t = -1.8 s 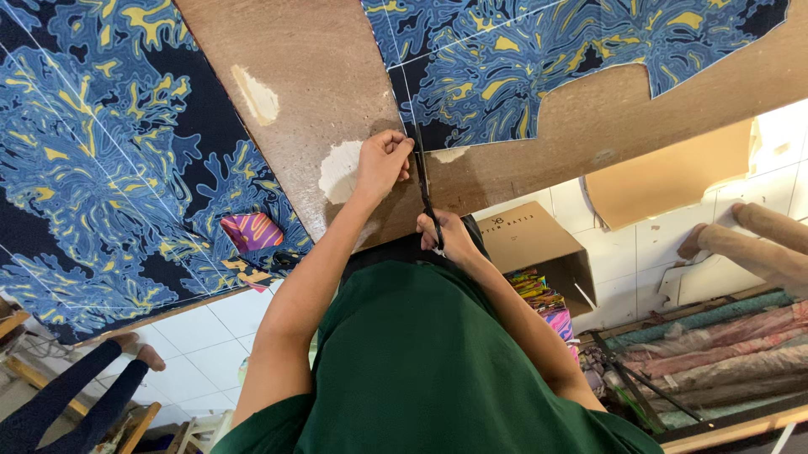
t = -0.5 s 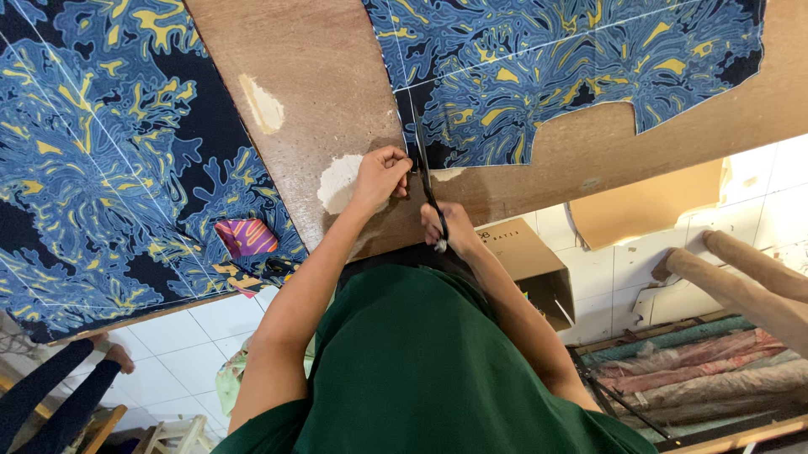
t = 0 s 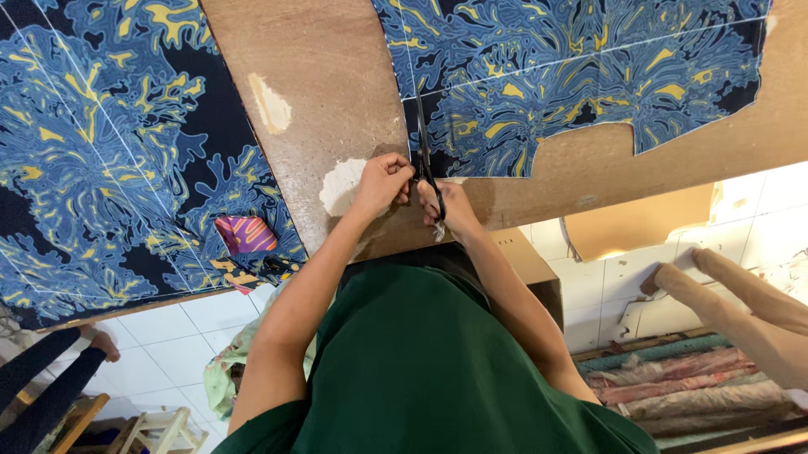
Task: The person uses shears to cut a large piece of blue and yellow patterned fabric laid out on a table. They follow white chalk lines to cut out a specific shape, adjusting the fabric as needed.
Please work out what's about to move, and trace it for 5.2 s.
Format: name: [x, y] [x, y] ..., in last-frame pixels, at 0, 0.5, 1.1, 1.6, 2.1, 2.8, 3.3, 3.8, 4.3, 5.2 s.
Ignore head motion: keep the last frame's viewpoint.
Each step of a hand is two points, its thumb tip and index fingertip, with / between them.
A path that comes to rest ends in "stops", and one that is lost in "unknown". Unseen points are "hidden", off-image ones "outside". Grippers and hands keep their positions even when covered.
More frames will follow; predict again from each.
black shears: [425, 161] [425, 135] [422, 97] [419, 71] [424, 40] outside outside [424, 96] [432, 176] [393, 225]
blue and yellow fabric panel: [562, 76] [572, 58] [580, 22] outside outside outside outside outside stops
narrow blue fabric strip: hidden hidden hidden [400, 65] [401, 59] [401, 46] [392, 34] [360, 106] [173, 263] hidden
left hand: [412, 170]/[411, 174] [410, 170]/[411, 174] [410, 167]/[411, 171] [407, 170]/[410, 173] [407, 169]/[408, 174] [406, 166]/[407, 172] [404, 163]/[405, 170] [368, 183]/[362, 185] [211, 261]/[168, 259] [257, 277]/[230, 276]
right hand: [420, 188]/[425, 206] [419, 159]/[424, 182] [418, 128]/[427, 154] [419, 98]/[431, 129] [427, 63]/[444, 97] [447, 17]/[476, 30] outside [454, 121]/[483, 108] [442, 217]/[465, 218] [411, 260]/[439, 253]

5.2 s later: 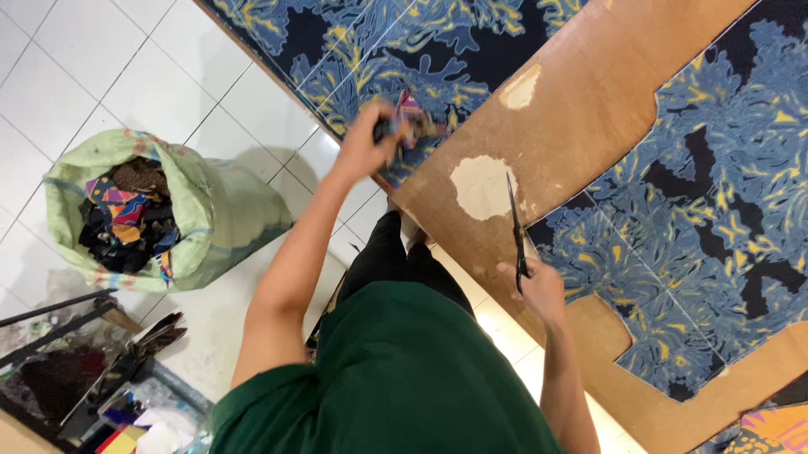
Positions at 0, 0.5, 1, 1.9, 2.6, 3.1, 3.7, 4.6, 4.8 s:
black shears: [516, 233] [478, 230] [351, 202] [461, 291] [538, 414] [539, 413] [538, 411] [482, 273] [469, 259]
blue and yellow fabric panel: [701, 221] [701, 221] [701, 221] [701, 221] [701, 221] [701, 221] [726, 151] [641, 217] [644, 198]
bunch of colorful fabric scraps: [404, 126] [387, 175] [93, 210] hidden hidden hidden hidden hidden hidden
left hand: [397, 145]/[390, 120] [344, 196]/[347, 178] [122, 230]/[77, 222] [417, 436]/outside [588, 300]/[597, 301] unknown
right hand: [498, 266]/[513, 283] [461, 264]/[471, 276] [343, 227]/[358, 234] [427, 304]/[423, 323] [517, 408]/[492, 415] [512, 411]/[483, 414] [516, 405]/[492, 414] [462, 266]/[440, 270] [448, 249]/[428, 252]

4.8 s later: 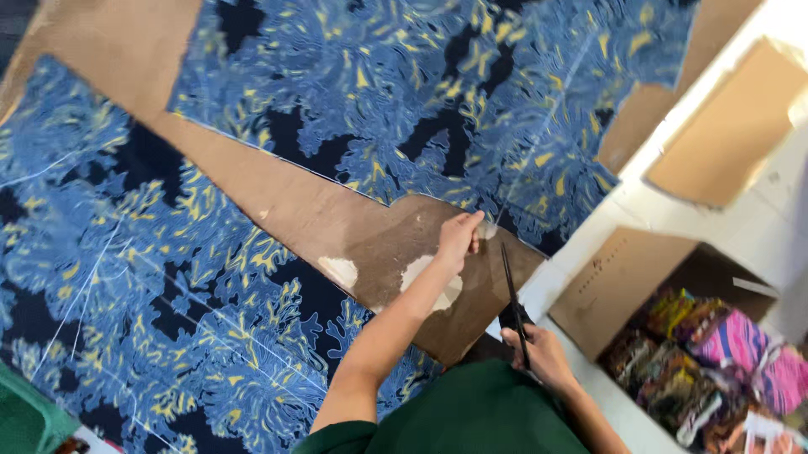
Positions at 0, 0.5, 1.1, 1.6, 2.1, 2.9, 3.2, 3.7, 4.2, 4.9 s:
black shears: [514, 303] [498, 291] [484, 252] [484, 252] [492, 241] [507, 209] [516, 190] [529, 163] [539, 145] [562, 105]
blue and yellow fabric panel: [429, 95] [405, 109] [412, 131] [413, 127] [413, 123] [412, 114] [410, 116] [410, 109] stops
right hand: [505, 333]/[511, 348] [488, 309]/[479, 323] [471, 269]/[459, 283] [467, 268]/[461, 284] [477, 259]/[467, 278] [493, 224]/[486, 246] [507, 204]/[494, 226] [518, 177]/[506, 202] [531, 149]/[518, 180] [554, 115]/[538, 146]

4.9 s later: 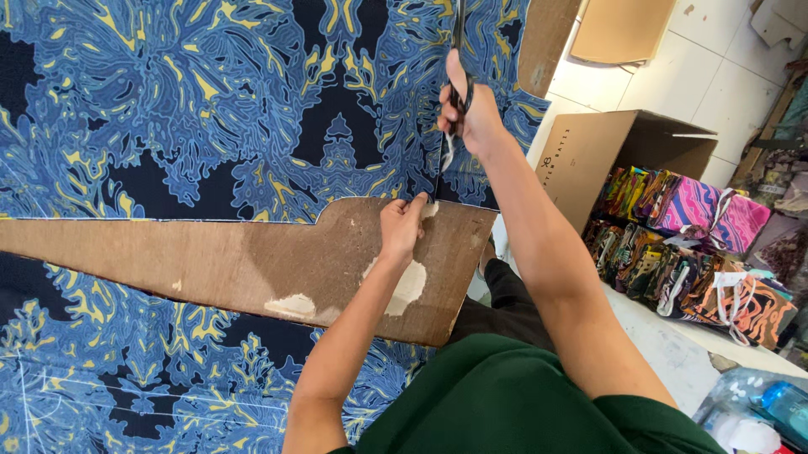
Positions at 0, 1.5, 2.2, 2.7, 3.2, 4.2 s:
black shears: [458, 44] outside outside outside outside outside
blue and yellow fabric panel: [278, 107] [249, 61] [249, 61] [249, 61] [249, 61] outside
left hand: [423, 193]/[417, 213] [436, 192]/[437, 171] [436, 190]/[437, 169] [435, 189]/[437, 168] [437, 197]/[438, 174] [405, 196]/[376, 227]
right hand: [453, 62]/[448, 102] outside/[453, 22] outside outside [504, 35]/[523, 66] outside

